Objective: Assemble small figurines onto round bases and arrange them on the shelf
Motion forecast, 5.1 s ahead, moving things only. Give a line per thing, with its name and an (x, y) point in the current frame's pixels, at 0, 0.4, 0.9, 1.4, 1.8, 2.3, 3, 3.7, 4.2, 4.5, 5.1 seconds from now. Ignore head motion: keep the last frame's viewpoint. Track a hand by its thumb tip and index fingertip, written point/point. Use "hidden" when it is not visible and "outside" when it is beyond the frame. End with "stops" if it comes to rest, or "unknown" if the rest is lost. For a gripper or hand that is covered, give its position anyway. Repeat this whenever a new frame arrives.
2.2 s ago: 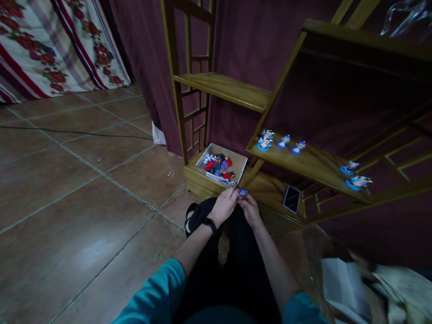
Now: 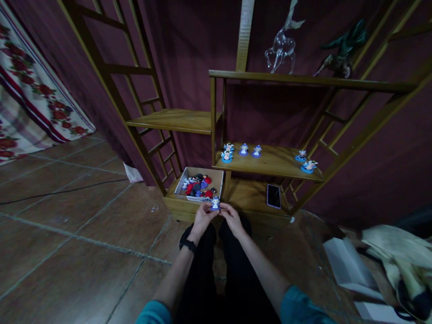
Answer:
white and purple figurine on round base: (215, 204) (215, 206) (216, 204) (218, 205) (219, 206) (233, 197) (270, 151) stops
left hand: (219, 212)/(212, 206) (219, 212)/(212, 207) (218, 212)/(213, 206) (219, 213)/(216, 208) (222, 216)/(217, 211) (219, 213)/(215, 202) (214, 210)/(212, 204) (213, 210)/(212, 206) (211, 208)/(211, 206) stops
right hand: (222, 211)/(219, 205) (221, 210)/(218, 204) (223, 209)/(220, 204) (221, 207)/(219, 203) (218, 209)/(219, 207) (232, 199)/(233, 195) (269, 153)/(271, 148) (268, 154)/(269, 151) (265, 156)/(267, 151) stops

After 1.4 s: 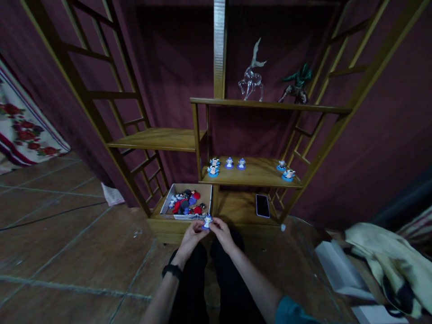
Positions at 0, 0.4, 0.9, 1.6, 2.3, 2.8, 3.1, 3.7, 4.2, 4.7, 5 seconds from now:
white and purple figurine on round base: (207, 221) (208, 223) (222, 212) (254, 163) (253, 164) stops
left hand: (209, 231)/(205, 226) (212, 233)/(206, 229) (208, 231)/(204, 219) (203, 228)/(201, 222) (202, 227)/(202, 224) (200, 226)/(200, 223) (201, 226)/(200, 223) (198, 226)/(197, 224) (198, 227)/(197, 224) (196, 227)/(196, 224) (193, 228)/(193, 225)
right hand: (210, 224)/(208, 220) (207, 226)/(208, 224) (221, 215)/(222, 210) (253, 165)/(254, 161) (252, 166)/(253, 163) (250, 169)/(251, 164) (250, 169)/(252, 165) (251, 170)/(252, 162) (250, 170)/(251, 162) (251, 169)/(253, 161) (262, 164)/(262, 157)

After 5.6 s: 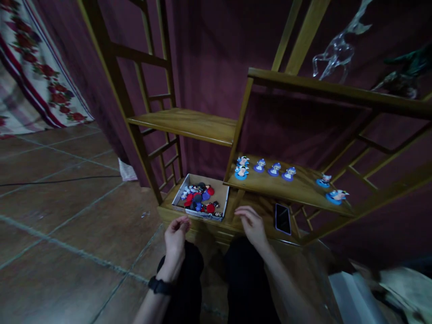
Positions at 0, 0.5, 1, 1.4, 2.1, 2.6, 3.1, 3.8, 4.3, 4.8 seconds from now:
round purple base: (206, 195) (206, 195) (206, 195) (206, 195) (205, 195) (199, 190) (193, 186) (169, 185) (165, 185) (170, 184)
left hand: (190, 220)/(187, 218) (189, 192)/(186, 188) (186, 189)/(184, 186) (184, 188)/(182, 185) (182, 188)/(181, 184) (196, 188)/(196, 186) (190, 188)/(190, 185) (170, 186)/(166, 185) (168, 186)/(165, 184) (172, 186)/(169, 182)
right hand: (246, 216)/(237, 215) (208, 205)/(202, 201) (210, 195)/(209, 190) (210, 195)/(208, 189) (210, 192)/(209, 193) (202, 192)/(199, 189) (198, 186)/(197, 185) (198, 189)/(194, 189) (199, 193)/(192, 194) (185, 197)/(181, 197)

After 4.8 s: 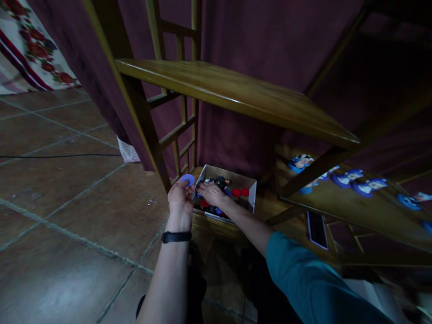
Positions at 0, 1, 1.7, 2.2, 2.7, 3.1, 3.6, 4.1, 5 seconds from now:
round purple base: (187, 180) (219, 186) (234, 190) (232, 190) (232, 191) (233, 190) (227, 193) (225, 189) (229, 183)
small white and purple figurine: hidden (234, 191) (241, 187) (239, 188) (239, 188) (239, 189) (232, 191) (226, 184) (234, 186)
left hand: (189, 183)/(185, 178) (217, 187)/(214, 185) (235, 190)/(235, 189) (233, 190)/(231, 190) (233, 192)/(231, 190) (235, 191)/(232, 190) (229, 193)/(226, 192) (226, 191)/(224, 188) (230, 185)/(225, 182)
right hand: (202, 194)/(197, 193) (239, 190)/(238, 188) (240, 190)/(241, 184) (239, 191)/(239, 185) (238, 192)/(238, 186) (238, 191)/(239, 186) (233, 195)/(230, 190) (232, 189)/(231, 184) (230, 190)/(232, 182)

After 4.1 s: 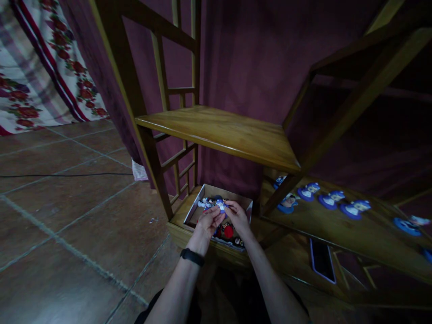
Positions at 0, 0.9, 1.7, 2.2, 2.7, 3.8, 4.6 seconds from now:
small white and purple figurine: (221, 203) (227, 206) (231, 206) (229, 208) (228, 207) (223, 205) (226, 207)

